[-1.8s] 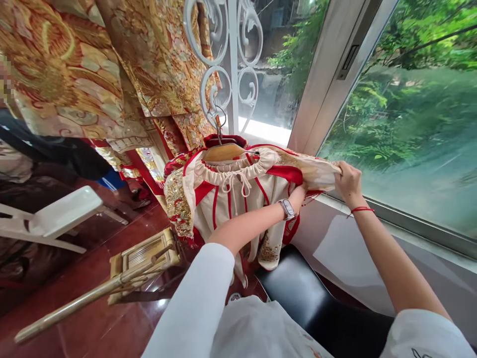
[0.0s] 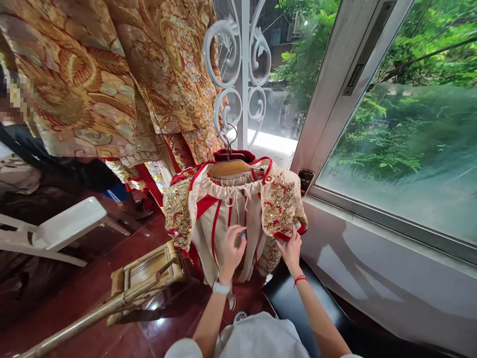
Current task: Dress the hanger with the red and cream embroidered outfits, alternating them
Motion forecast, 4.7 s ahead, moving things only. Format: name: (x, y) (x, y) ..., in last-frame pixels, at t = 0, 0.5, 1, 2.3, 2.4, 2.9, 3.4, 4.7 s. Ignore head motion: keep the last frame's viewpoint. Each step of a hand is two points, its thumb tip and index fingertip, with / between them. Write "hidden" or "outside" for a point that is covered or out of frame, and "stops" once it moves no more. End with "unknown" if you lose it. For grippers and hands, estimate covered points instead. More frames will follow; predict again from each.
cream and gold embroidered jacket with red trim: (237, 204) (242, 207) (235, 218) (229, 203) (232, 201) (237, 205) (239, 203) (237, 210)
left hand: (241, 233)/(243, 227) (180, 243)/(182, 231) (225, 248)/(228, 230) (157, 223)/(154, 212) (157, 214)/(157, 208) (169, 221)/(173, 219) (189, 254)/(184, 247) (231, 256)/(230, 251)
right hand: (279, 237)/(292, 225) (291, 250)/(288, 255) (250, 260)/(250, 268) (282, 207)/(283, 190) (295, 191)/(298, 177) (292, 188)/(292, 192) (281, 237)/(289, 231) (256, 247)/(259, 240)

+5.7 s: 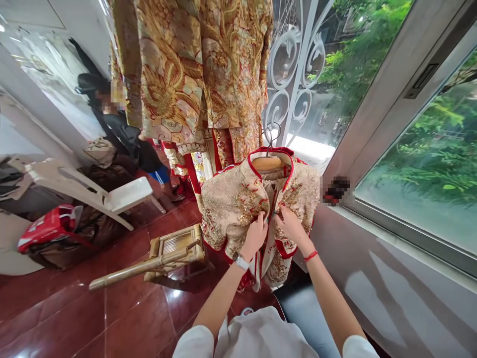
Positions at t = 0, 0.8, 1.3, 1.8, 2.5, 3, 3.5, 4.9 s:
right hand: (278, 216)/(277, 218) (318, 168)/(318, 174) (292, 231)/(300, 226) (272, 259)/(270, 261) (306, 185)/(308, 171) (298, 180)/(300, 164) (296, 255)/(299, 256) (267, 276)/(269, 275)

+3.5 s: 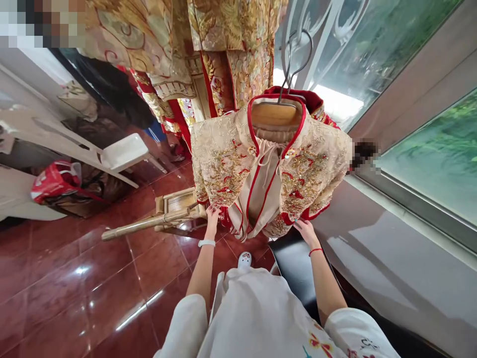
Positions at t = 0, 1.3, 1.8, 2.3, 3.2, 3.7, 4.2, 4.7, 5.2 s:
right hand: (295, 221)/(298, 221) (266, 241)/(267, 238) unknown

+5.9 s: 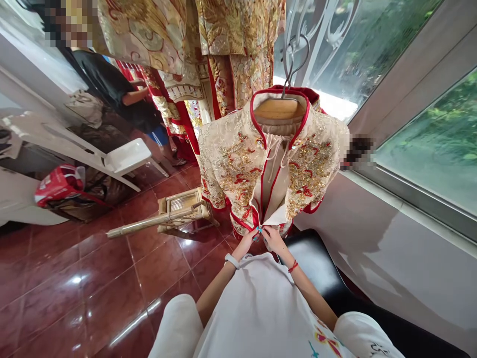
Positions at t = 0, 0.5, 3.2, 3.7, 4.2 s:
right hand: (259, 230)/(263, 236) (262, 234)/(267, 239) (261, 227)/(265, 233) (259, 218)/(266, 225) (262, 218)/(268, 223)

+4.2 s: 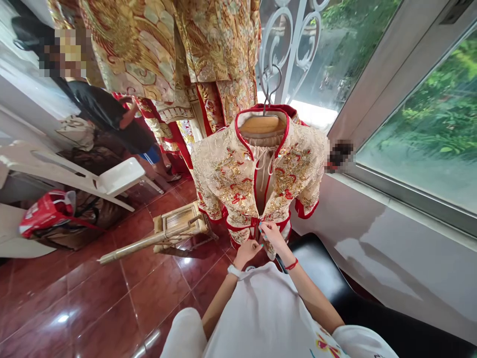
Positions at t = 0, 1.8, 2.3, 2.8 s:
right hand: (260, 226)/(266, 231) (289, 201)/(289, 206) (287, 206)/(289, 210) (300, 208)/(306, 206)

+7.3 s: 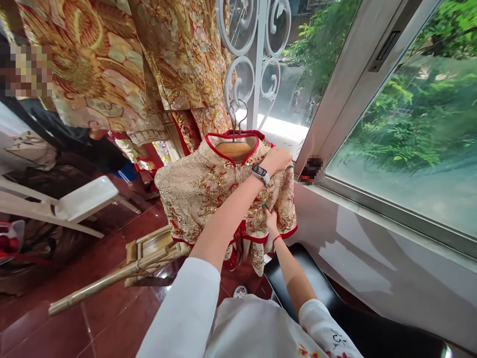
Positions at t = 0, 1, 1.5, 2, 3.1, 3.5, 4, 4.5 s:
cream and gold embroidered jacket with red trim: (233, 194) (230, 193) (240, 191) (243, 190) (241, 189) stops
right hand: (265, 206)/(263, 205) (186, 163)/(184, 167) (187, 176)/(182, 164) (230, 233)/(217, 221) (262, 207)/(266, 201) (263, 206)/(267, 202) (262, 210)/(266, 206) (289, 209)/(292, 204)

